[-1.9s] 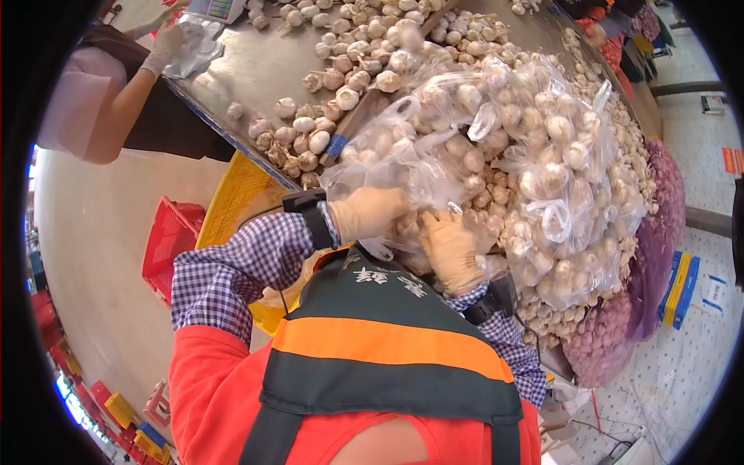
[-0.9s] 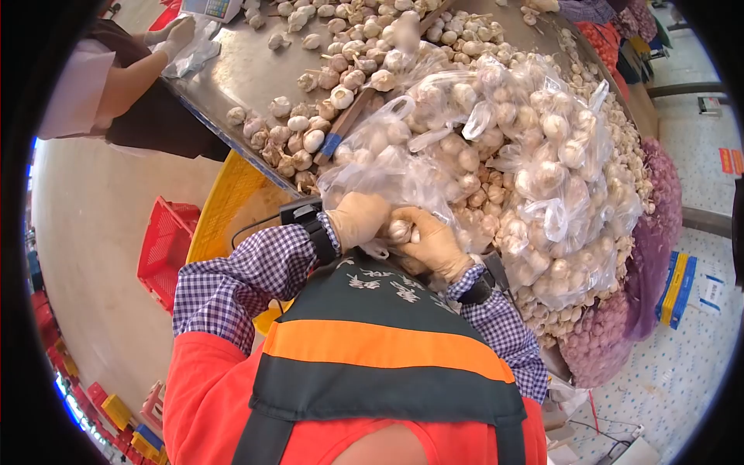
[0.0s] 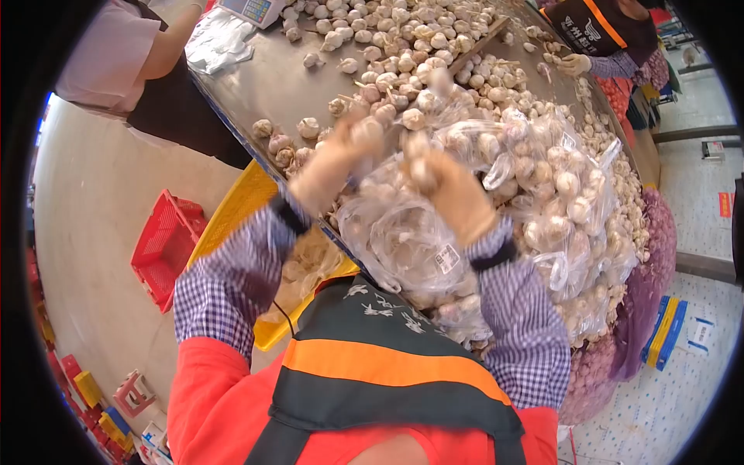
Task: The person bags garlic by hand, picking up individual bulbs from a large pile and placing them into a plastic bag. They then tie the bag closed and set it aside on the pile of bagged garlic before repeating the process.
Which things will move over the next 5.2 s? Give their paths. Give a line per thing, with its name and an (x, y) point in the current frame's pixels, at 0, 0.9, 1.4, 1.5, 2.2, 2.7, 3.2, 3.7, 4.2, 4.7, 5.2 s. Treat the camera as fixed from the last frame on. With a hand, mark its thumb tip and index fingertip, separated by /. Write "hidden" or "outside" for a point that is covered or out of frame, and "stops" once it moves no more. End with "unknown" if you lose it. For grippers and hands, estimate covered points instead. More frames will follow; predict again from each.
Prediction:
clear plastic garlic bag: (405, 242) (401, 241) (401, 239) (401, 241) (384, 253) (382, 265) hidden hidden hidden hidden hidden
clear plastic garlic bag: (381, 181) (381, 181) (381, 181) (381, 181) (381, 181) (381, 181) (388, 185) (407, 202) (419, 243) (425, 226) (413, 233)
left hand: (379, 141)/(373, 118) (403, 198)/(411, 197) (395, 202)/(402, 191) (395, 208)/(409, 193) (334, 177)/(340, 166) (386, 280)/(390, 232) (324, 253)/(330, 227) (390, 214)/(398, 178) (421, 208)/(412, 196) (419, 242)/(417, 235) (349, 209)/(348, 204)
right hand: (421, 180)/(410, 161) (415, 231)/(423, 204) (409, 244)/(415, 223) (411, 243)/(419, 223) (417, 279)/(413, 254) (377, 271)/(385, 249) (387, 197)/(391, 184) (393, 211)/(411, 192) (427, 235)/(431, 233) (436, 224)/(428, 229) (452, 239)/(462, 249)

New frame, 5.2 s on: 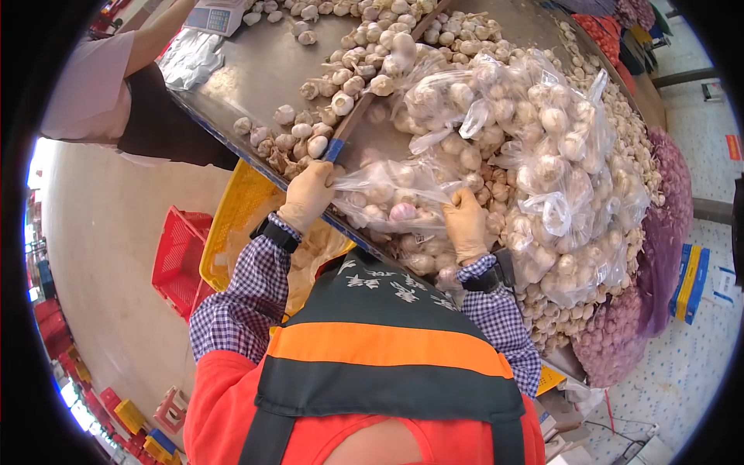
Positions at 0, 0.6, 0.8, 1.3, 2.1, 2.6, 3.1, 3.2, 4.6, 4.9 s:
clear plastic garlic bag: (395, 195) (400, 183) (395, 186) (387, 193) (387, 193) (387, 193) (398, 197) (396, 194) (411, 208) (432, 216)
handful of garlic bulbs: hidden hidden hidden (362, 217) (312, 153) (299, 91) hidden hidden hidden hidden
handful of garlic bulbs: hidden hidden hidden hidden hidden (395, 215) (389, 109) hidden hidden hidden
handful of garlic bulbs: hidden hidden hidden hidden hidden hidden hidden hidden (389, 175) (412, 184)
left hand: (330, 184)/(329, 179) (368, 207)/(370, 192) (362, 210)/(361, 185) (360, 234)/(378, 198) (293, 137)/(328, 129) (279, 91)/(316, 80) (372, 192)/(367, 173) (369, 188)/(364, 166) (411, 169)/(416, 173) (409, 149)/(433, 165)
right hand: (441, 197)/(453, 206) (377, 215)/(378, 180) (376, 219)/(381, 178) (393, 206)/(402, 186) (400, 228)/(387, 196) (399, 230)/(389, 198) (386, 123)/(395, 93) (359, 103)/(378, 77) (434, 168)/(418, 164) (452, 166)/(425, 160)

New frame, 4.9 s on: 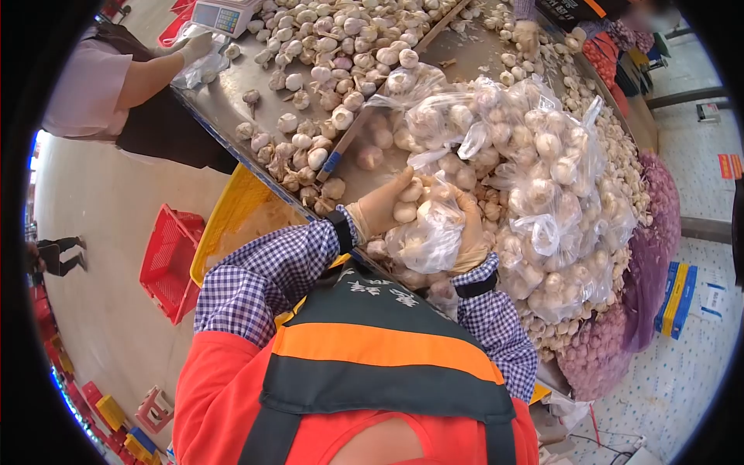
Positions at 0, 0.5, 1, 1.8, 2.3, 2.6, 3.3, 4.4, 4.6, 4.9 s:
clear plastic garlic bag: (428, 232) (455, 221) (452, 216) (454, 218) (445, 224) (439, 231) hidden hidden hidden hidden
clear plastic garlic bag: (449, 170) (449, 170) (449, 170) (449, 170) (449, 170) (449, 170) (445, 176) (422, 193) (415, 190) (405, 191)
handful of garlic bulbs: (409, 201) (422, 211) (351, 169) hidden hidden hidden hidden hidden hidden hidden
left hand: (409, 167)/(431, 183) (406, 172)/(438, 188) (323, 151)/(362, 147) (431, 229)/(430, 212) (346, 163)/(364, 145) (317, 127)/(313, 108) (305, 238)/(305, 207) (420, 190)/(415, 166) (427, 204)/(419, 193) (419, 197)/(415, 191)
right hand: (450, 186)/(424, 178) (482, 180)/(460, 179) (478, 206)/(472, 192) (468, 222)/(470, 206) (465, 224)/(462, 209) (449, 230)/(440, 214) (432, 202)/(444, 185) (438, 198)/(439, 200) (439, 188)/(433, 190) (437, 171)/(432, 178)

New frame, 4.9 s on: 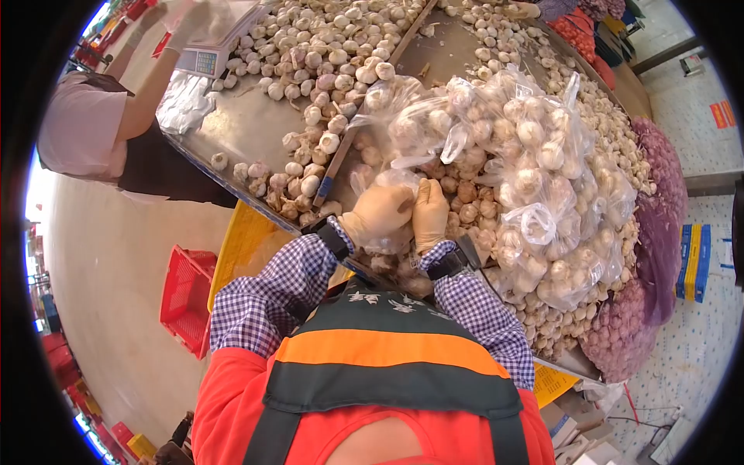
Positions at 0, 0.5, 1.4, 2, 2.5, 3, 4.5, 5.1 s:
clear plastic garlic bag: (395, 203) (384, 207) (383, 214) (381, 223) (381, 223) (381, 223) (381, 213) (377, 215)
pair of white garlic bulbs: hidden hidden hidden (384, 201) (348, 190) hidden hidden hidden
left hand: (410, 208)/(406, 202) (337, 180)/(334, 173) (384, 210)/(394, 185) (383, 211)/(396, 189) (331, 166)/(364, 162) (387, 175)/(392, 162) (379, 230)/(384, 220) (367, 213)/(368, 203)
right hand: (423, 179)/(421, 186) (427, 215)/(444, 226) (412, 217)/(413, 202) (411, 234)/(410, 208) (407, 228)/(407, 214) (402, 259)/(403, 234) (380, 240)/(382, 217) (385, 215)/(391, 196)

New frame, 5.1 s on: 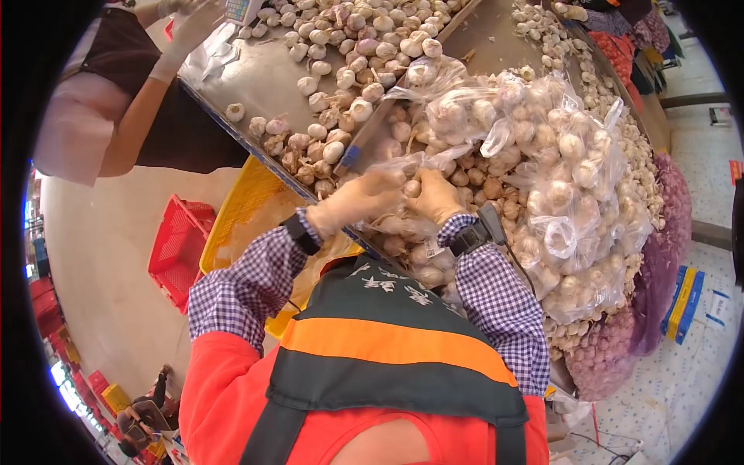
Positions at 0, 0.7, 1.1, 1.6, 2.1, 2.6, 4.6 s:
clear plastic garlic bag: (401, 195) (400, 195) (403, 199) (401, 200) (396, 202) (395, 211) (409, 172)
white garlic bulb: hidden hidden (423, 209) (423, 202) (409, 199) hidden (412, 90)
pinkish garlic bulb: hidden hidden hidden (394, 201) (385, 190) hidden (350, 117)
left hand: (396, 193)/(397, 182) (366, 213)/(366, 201) (380, 218)/(376, 204) (390, 220)/(399, 183) (388, 197)/(391, 166) (392, 192)/(396, 186) (337, 105)/(369, 102)
right hand: (408, 196)/(417, 178) (381, 239)/(388, 217) (420, 213)/(418, 201) (435, 206)/(419, 181) (409, 205)/(397, 174) (398, 183)/(398, 176) (407, 90)/(400, 72)

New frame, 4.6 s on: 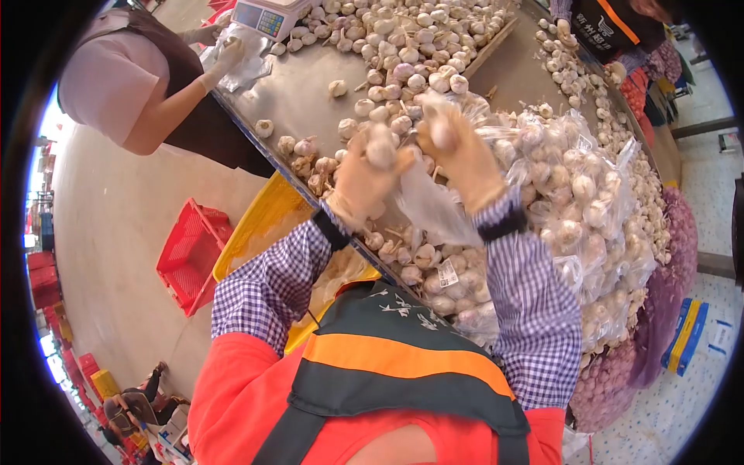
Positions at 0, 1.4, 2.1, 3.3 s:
clear plastic garlic bag: (432, 207) (273, 280) hidden hidden
clear plastic garlic bag: (494, 145) (494, 145) (496, 147) (494, 176)
left hand: (369, 137)/(398, 136) (261, 267)/(266, 244) (482, 170)/(476, 135) (472, 222)/(475, 213)
right hand: (437, 130)/(431, 111) (467, 194)/(472, 178) (474, 195)/(478, 183) (505, 200)/(487, 201)

